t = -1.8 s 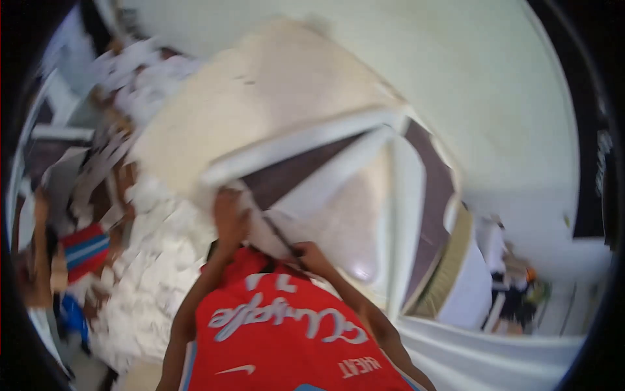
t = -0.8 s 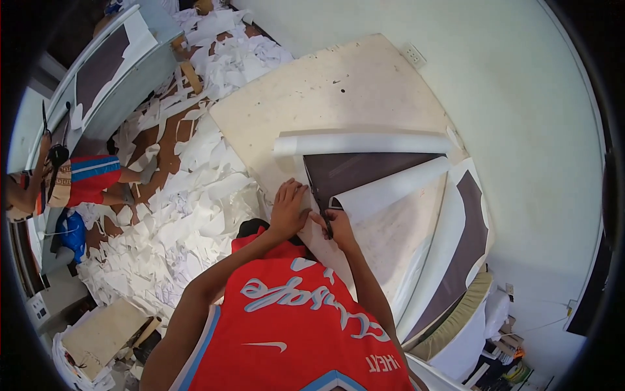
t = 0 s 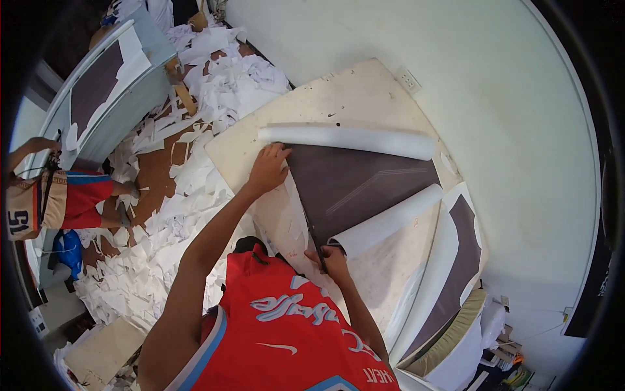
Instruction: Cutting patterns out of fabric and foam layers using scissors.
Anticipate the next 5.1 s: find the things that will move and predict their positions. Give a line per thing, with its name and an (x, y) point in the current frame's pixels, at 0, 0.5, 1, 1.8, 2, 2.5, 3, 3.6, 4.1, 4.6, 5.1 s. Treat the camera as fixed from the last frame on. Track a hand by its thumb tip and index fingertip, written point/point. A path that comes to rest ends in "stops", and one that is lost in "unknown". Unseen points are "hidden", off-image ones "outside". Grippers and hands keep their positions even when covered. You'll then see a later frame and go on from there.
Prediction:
black scissors: (318, 249) (317, 245) (311, 225) (308, 218) (309, 218) (299, 203) (292, 175) (299, 214) (289, 182) (347, 269) (377, 305)
dark jersey panel sheet with several logos: (353, 188) (349, 185) (346, 183) (341, 175) (341, 173) (336, 170) (335, 169) (345, 208) (347, 204) (361, 212) (381, 218)
white paper offcut strip: (283, 215) (278, 212) (274, 206) (261, 181) (259, 180) (253, 177) (251, 174) (261, 196) (260, 191) (270, 202) (270, 202)
left hand: (286, 169)/(289, 150) (288, 188)/(286, 149) (289, 190)/(286, 149) (281, 155)/(279, 122) (282, 156)/(277, 121) (277, 156)/(274, 119) (277, 156)/(270, 114) (276, 172)/(272, 134) (278, 173)/(269, 132) (173, 157)/(171, 148) (349, 220)/(345, 206)
right hand: (306, 253)/(318, 262) (306, 249)/(317, 259) (301, 229)/(313, 240) (295, 216)/(306, 228) (294, 215)/(306, 226) (287, 207)/(300, 218) (282, 179)/(295, 189) (289, 220)/(303, 232) (279, 186)/(291, 199) (322, 275)/(332, 283) (358, 312)/(366, 316)

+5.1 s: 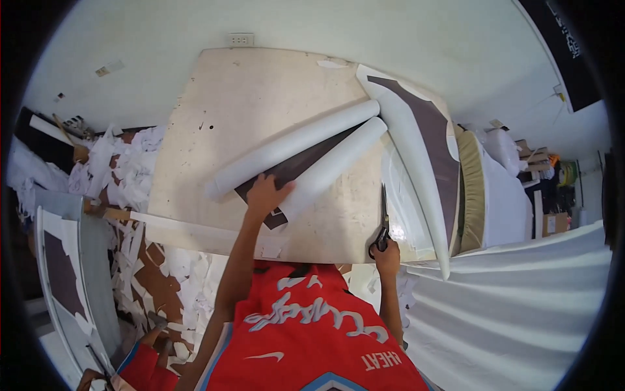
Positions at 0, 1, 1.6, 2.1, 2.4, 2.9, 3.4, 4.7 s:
black scissors: (383, 227) (388, 240) stops
dark jersey panel sheet with several logos: (308, 161) (287, 151) (367, 168) (513, 179) (561, 229) (575, 241) (527, 198) (475, 208)
left hand: (287, 186)/(275, 179) (307, 184)/(304, 171) (334, 122)/(333, 76) (541, 150)/(565, 136) (585, 178)/(589, 179) (559, 134)/(564, 133) (474, 166)/(490, 176) (411, 211)/(399, 189)
right hand: (374, 246)/(384, 243) (365, 181)/(384, 166) (450, 150)/(455, 144) (587, 210)/(588, 206) unknown

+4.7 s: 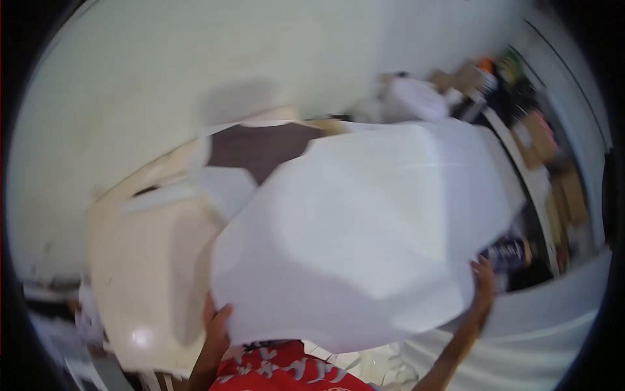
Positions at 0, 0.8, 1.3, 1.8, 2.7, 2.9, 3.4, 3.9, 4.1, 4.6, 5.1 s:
dark jersey panel sheet with several logos: (352, 239) (318, 257) (322, 240) (315, 235) (335, 244) (343, 241) (343, 243) (352, 243) (353, 240) (335, 231) (332, 218)
left hand: (231, 307)/(220, 285) (142, 287)/(142, 266) (143, 291)/(141, 271) (171, 303)/(171, 285) (203, 286)/(203, 280) (203, 284)/(204, 278) (217, 292)/(216, 277) (245, 299)/(247, 286) (256, 293)/(256, 281) (232, 258)/(219, 249) (178, 241)/(173, 229)
right hand: (476, 265)/(479, 256) (427, 188)/(412, 204) (419, 178)/(410, 167) (416, 188)/(423, 179) (417, 225)/(425, 222) (434, 238)/(443, 236) (429, 255)/(438, 253) (442, 239)/(461, 228) (413, 226)/(424, 220) (415, 229)/(419, 229) (413, 200)/(425, 200)

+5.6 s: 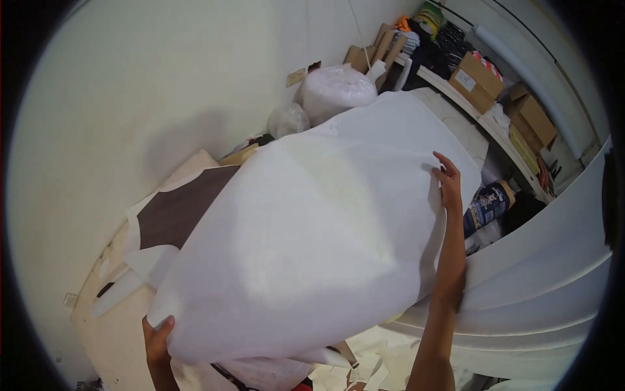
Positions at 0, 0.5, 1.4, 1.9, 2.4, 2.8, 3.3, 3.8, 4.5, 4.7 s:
dark jersey panel sheet with several logos: (308, 249) (297, 263) (283, 248) (275, 253) (285, 217) (314, 244) (331, 232) (329, 247) (343, 240) (346, 220)
left hand: (171, 325)/(165, 307) (165, 341)/(156, 324) (172, 337)/(166, 318) (148, 341)/(142, 319) (190, 316)/(182, 298) (202, 320)/(198, 310) (289, 314)/(277, 299) (251, 330)/(247, 327) (236, 322)/(249, 322) (246, 322)/(255, 318)
right hand: (431, 177)/(431, 158) (401, 202)/(405, 202) (384, 179)/(382, 176) (359, 151)/(360, 157) (386, 133)/(397, 114) (353, 197)/(367, 191) (387, 204)/(398, 202) (393, 214)/(408, 211) (378, 206)/(383, 191) (380, 208)/(385, 193)

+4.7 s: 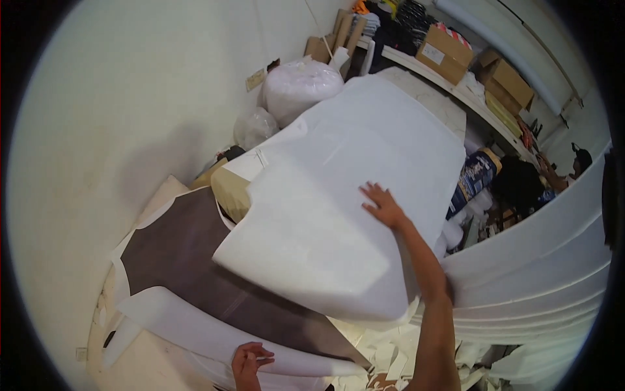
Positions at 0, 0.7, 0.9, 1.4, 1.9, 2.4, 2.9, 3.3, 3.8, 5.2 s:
dark jersey panel sheet with several logos: (332, 225) (353, 213) (352, 205) (358, 191) (366, 185) stops
dark jersey panel sheet with 'wnt pro' logo: (120, 341) (120, 341) (120, 341) (120, 341) (120, 341) (120, 341) (99, 349) hidden hidden (282, 298)
left hand: (250, 353)/(259, 345) (247, 361)/(252, 352) (247, 364)/(251, 352) (259, 365)/(261, 352) (237, 390)/(236, 375) (134, 355)/(126, 348) (71, 323)/(71, 320) unknown
right hand: (366, 203)/(369, 186) (370, 209)/(379, 194) (372, 206)/(382, 190) (380, 194)/(388, 178) (352, 196)/(359, 183) (310, 295)/(303, 275) outside/(183, 390) (89, 370)/(62, 338) (159, 273)/(160, 265) (444, 265)/(438, 262)

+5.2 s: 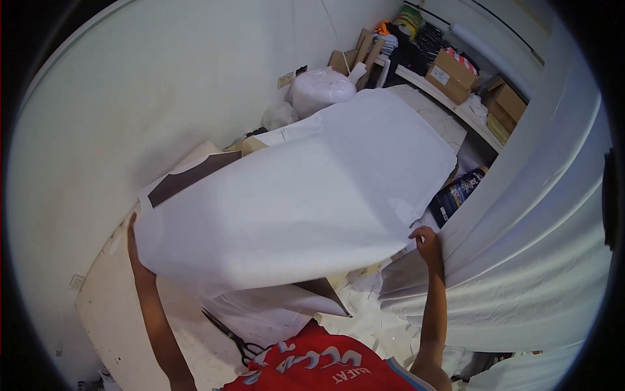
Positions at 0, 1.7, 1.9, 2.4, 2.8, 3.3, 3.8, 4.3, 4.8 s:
dark jersey panel sheet with 'wnt pro' logo: (283, 215) (260, 213) (271, 204) (282, 203) (298, 199) (345, 171) (353, 165) (363, 157) (363, 157)
left hand: (134, 227)/(143, 218) (151, 274)/(150, 266) (159, 267)/(159, 263) (176, 272)/(173, 265) (226, 264)/(218, 255) (249, 282)/(250, 272) (236, 300)/(239, 291) (243, 330)/(244, 336) (266, 356)/(260, 353)
right hand: (419, 238)/(412, 234) (345, 146)/(332, 147) (344, 139)/(349, 120) (328, 159)/(340, 151) (351, 177)/(365, 171) (342, 185)/(352, 178) unknown

